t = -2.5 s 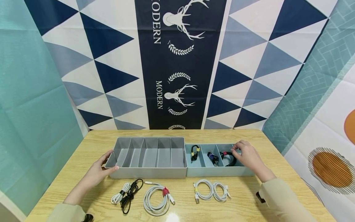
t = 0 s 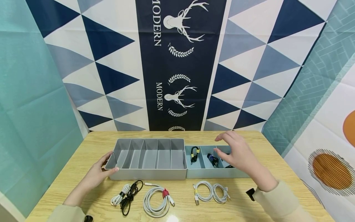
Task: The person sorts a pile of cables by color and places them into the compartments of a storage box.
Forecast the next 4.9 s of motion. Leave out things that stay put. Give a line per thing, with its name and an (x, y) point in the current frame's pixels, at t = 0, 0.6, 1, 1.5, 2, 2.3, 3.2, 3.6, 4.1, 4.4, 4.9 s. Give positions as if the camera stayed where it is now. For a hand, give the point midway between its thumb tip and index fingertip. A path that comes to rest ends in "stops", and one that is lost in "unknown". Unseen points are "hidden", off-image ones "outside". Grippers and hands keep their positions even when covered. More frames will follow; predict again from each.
right hand: (222, 146) (209, 149) (198, 156) (185, 164) (172, 174) (164, 180) (146, 195) (142, 198) (141, 197) stops

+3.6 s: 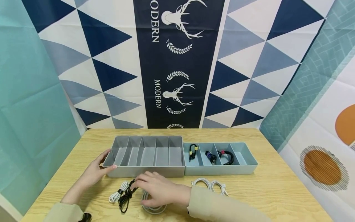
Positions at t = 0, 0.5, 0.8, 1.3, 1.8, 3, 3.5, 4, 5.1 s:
thin black bundled cable: (128, 194) (128, 194) (128, 194) (128, 193) (129, 194) (134, 195) (140, 193) (147, 186) (164, 168)
right hand: (141, 196) (139, 194) (138, 192) (139, 192) (142, 191) (143, 193) (149, 190) (156, 183) (174, 166)

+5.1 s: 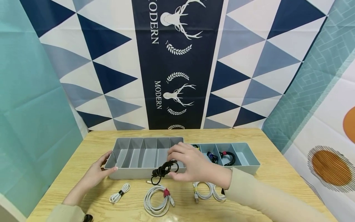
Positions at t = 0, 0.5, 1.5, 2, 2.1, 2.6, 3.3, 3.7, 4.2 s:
thin black bundled cable: (164, 170) (174, 163) (203, 148) (217, 142) (218, 142) (228, 139) (240, 140) (248, 141) (252, 144)
right hand: (174, 168) (184, 161) (213, 147) (227, 142) (229, 142) (240, 139) (252, 140) (261, 142) (263, 145)

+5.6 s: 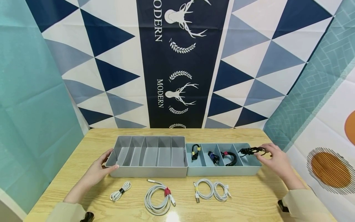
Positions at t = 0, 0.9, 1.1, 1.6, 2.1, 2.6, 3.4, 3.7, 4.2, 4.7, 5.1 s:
right hand: (263, 151) (256, 152) (257, 152) (261, 149) (263, 153) (260, 157) (260, 160) stops

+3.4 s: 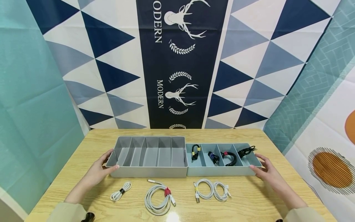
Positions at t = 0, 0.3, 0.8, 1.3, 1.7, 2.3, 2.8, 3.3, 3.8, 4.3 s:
left hand: (121, 156) (121, 157) (120, 156) (116, 160) (118, 176) (122, 193) (124, 198) (124, 199) (123, 194) (123, 191)

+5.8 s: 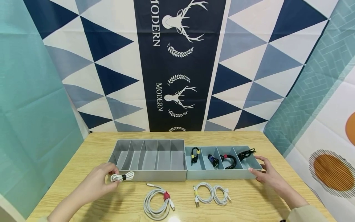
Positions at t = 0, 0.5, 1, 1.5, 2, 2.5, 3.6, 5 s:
small white cable with black tie: (123, 177) (128, 168) (134, 160) (141, 153) (146, 146) (153, 141) (170, 148) (178, 153)
left hand: (124, 180) (128, 171) (135, 162) (143, 155) (148, 147) (155, 143) (173, 148) (183, 153)

